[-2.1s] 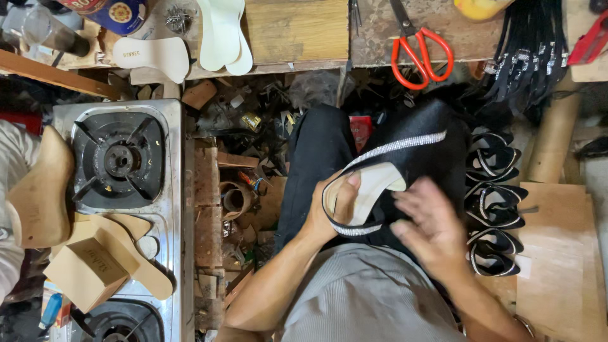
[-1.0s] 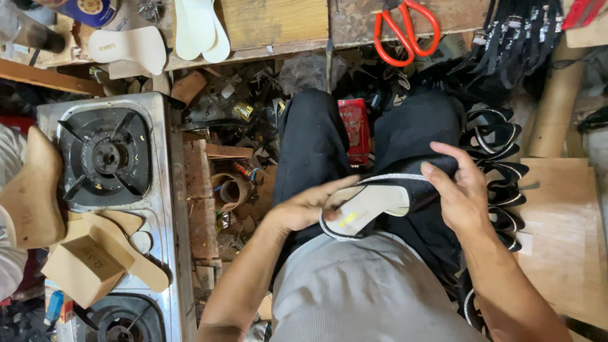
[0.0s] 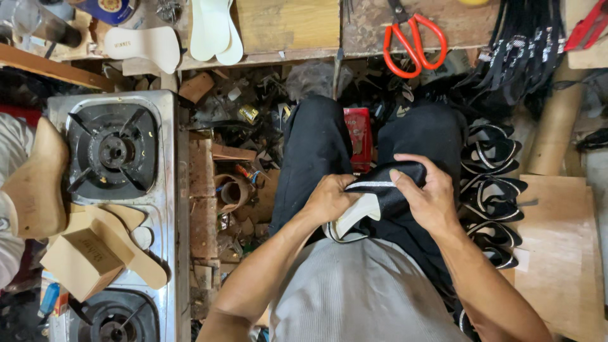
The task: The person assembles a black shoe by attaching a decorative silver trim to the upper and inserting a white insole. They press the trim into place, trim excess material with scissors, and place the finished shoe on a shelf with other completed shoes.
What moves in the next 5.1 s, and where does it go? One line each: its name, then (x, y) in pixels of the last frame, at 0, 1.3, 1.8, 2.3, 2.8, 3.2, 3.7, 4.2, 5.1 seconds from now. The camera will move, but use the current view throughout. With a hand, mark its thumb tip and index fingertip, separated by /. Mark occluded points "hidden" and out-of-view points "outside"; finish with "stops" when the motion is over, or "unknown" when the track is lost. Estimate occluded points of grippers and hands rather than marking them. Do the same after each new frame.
black shoe with silver trim and white insole: (375, 195) (375, 200) (365, 206) (363, 206) (367, 205) (367, 210) (348, 190) (345, 187) (363, 218)
left hand: (360, 194)/(363, 187) (350, 156)/(353, 151) (340, 138)/(364, 137) (333, 139)/(357, 141) (339, 138)/(362, 141) (339, 140)/(362, 142) (302, 125)/(330, 126) (264, 136)/(303, 127) (374, 189)/(378, 147)
right hand: (394, 174)/(396, 159) (381, 183)/(381, 159) (366, 181)/(369, 162) (366, 178)/(371, 157) (367, 190)/(377, 165) (369, 192)/(371, 178) (423, 225)/(404, 207) (405, 214)/(394, 202) (408, 155)/(385, 150)

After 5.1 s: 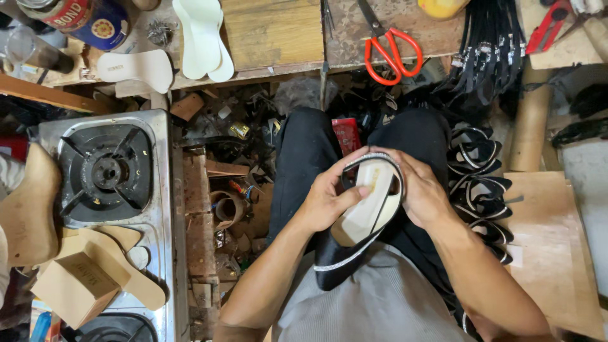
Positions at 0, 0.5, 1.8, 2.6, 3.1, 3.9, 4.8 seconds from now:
black shoe with silver trim and white insole: (358, 220) (369, 205) (362, 211) (388, 224) (385, 221) (375, 203) (354, 207)
left hand: (367, 191)/(367, 151) (370, 166)/(367, 133) (344, 170)/(347, 146) (347, 229)/(353, 231) (363, 217)/(363, 222) (342, 227)/(355, 201) (317, 154)/(329, 149)
right hand: (396, 156)/(374, 153) (405, 134)/(374, 135) (374, 207)/(380, 175) (419, 195)/(417, 177) (413, 189)/(412, 176) (384, 186)/(391, 164) (365, 206)/(378, 169)

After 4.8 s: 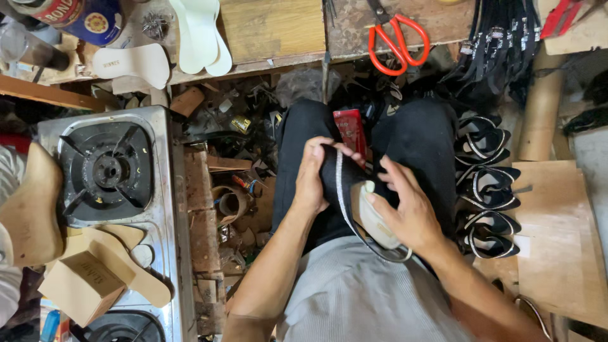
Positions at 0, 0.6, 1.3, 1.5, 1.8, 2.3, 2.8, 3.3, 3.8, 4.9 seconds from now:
black shoe with silver trim and white insole: (359, 201) (352, 202) (353, 202) (356, 201) (353, 202) (355, 201) (358, 200) (346, 204) (349, 208) (349, 210)
left hand: (320, 149)/(333, 143) (320, 158)/(331, 153) (326, 162)/(335, 158) (329, 163)/(337, 158) (327, 163)/(336, 158) (330, 164)/(339, 158) (332, 165)/(340, 159) (292, 142)/(315, 141) (310, 150)/(333, 147) (315, 157)/(335, 155)
right hand: (370, 200)/(383, 162) (336, 227)/(355, 188) (343, 234)/(354, 203) (343, 227)/(360, 191) (347, 230)/(351, 209) (346, 225)/(355, 197) (348, 222)/(363, 188) (385, 212)/(382, 194) (348, 227)/(358, 189) (361, 219)/(356, 204)

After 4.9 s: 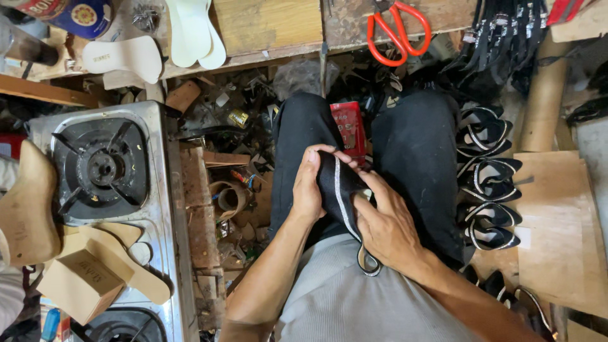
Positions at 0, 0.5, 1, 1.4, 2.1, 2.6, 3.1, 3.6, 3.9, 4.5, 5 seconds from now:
black shoe with silver trim and white insole: (349, 205) (352, 205) (351, 205) (352, 206) (350, 206) (364, 209) (365, 207) (366, 207) (369, 209) (345, 188) (354, 191)
left hand: (313, 152)/(333, 149) (321, 150)/(341, 149) (320, 153)/(341, 151) (321, 153)/(342, 152) (317, 153)/(338, 151) (325, 158)/(347, 154) (325, 153)/(348, 150) (325, 153)/(346, 150) (331, 155)/(351, 153) (283, 129)/(309, 125) (293, 133)/(319, 127)
right hand: (360, 213)/(356, 199) (362, 213)/(357, 196) (360, 216)/(354, 205) (360, 216)/(355, 206) (361, 210)/(357, 196) (371, 196)/(372, 165) (374, 193)/(371, 160) (378, 194)/(374, 161) (374, 199)/(375, 169) (406, 244)/(395, 206) (371, 221)/(378, 195)

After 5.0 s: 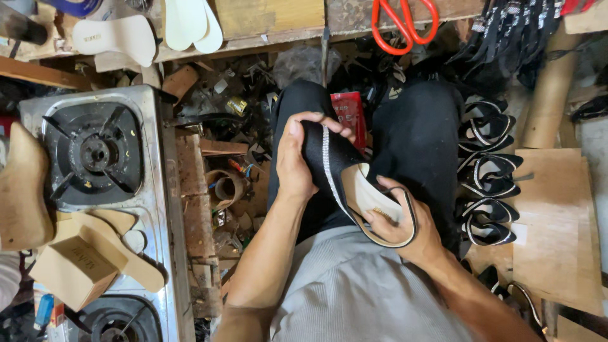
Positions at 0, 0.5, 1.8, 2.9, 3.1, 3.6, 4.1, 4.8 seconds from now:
black shoe with silver trim and white insole: (353, 184) (348, 180) (366, 210) (330, 143) (339, 141) (351, 127) (362, 135) (383, 81)
left hand: (292, 123)/(320, 117) (276, 113)/(303, 110) (378, 179)/(382, 134) (280, 84)/(277, 63) (295, 103)/(292, 74) (273, 118)/(289, 105) (316, 141)/(330, 135) (350, 128)/(352, 129)
right hand: (369, 214)/(378, 188) (377, 224)/(383, 190) (402, 146)/(386, 141) (374, 199)/(365, 141) (383, 192)/(377, 141) (415, 126)/(404, 99) (412, 99)/(407, 69) (385, 114)/(376, 108)

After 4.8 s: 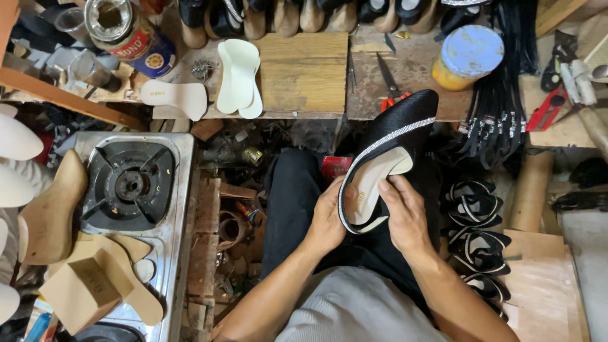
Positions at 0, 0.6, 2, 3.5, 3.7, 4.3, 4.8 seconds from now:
black shoe with silver trim and white insole: (385, 160) (386, 170) (363, 242) (361, 234) (355, 233) stops
left hand: (354, 193)/(355, 195) (356, 214)/(364, 186) (345, 182)/(363, 187) (338, 176)/(358, 179) (333, 176)/(352, 178) (332, 183)/(347, 187) (339, 184)/(354, 187)
right hand: (385, 186)/(377, 179) (390, 183)/(381, 185) (367, 227)/(381, 206) (374, 225)/(383, 200) (368, 244)/(377, 218) (355, 253)/(364, 223) (357, 253)/(363, 227)

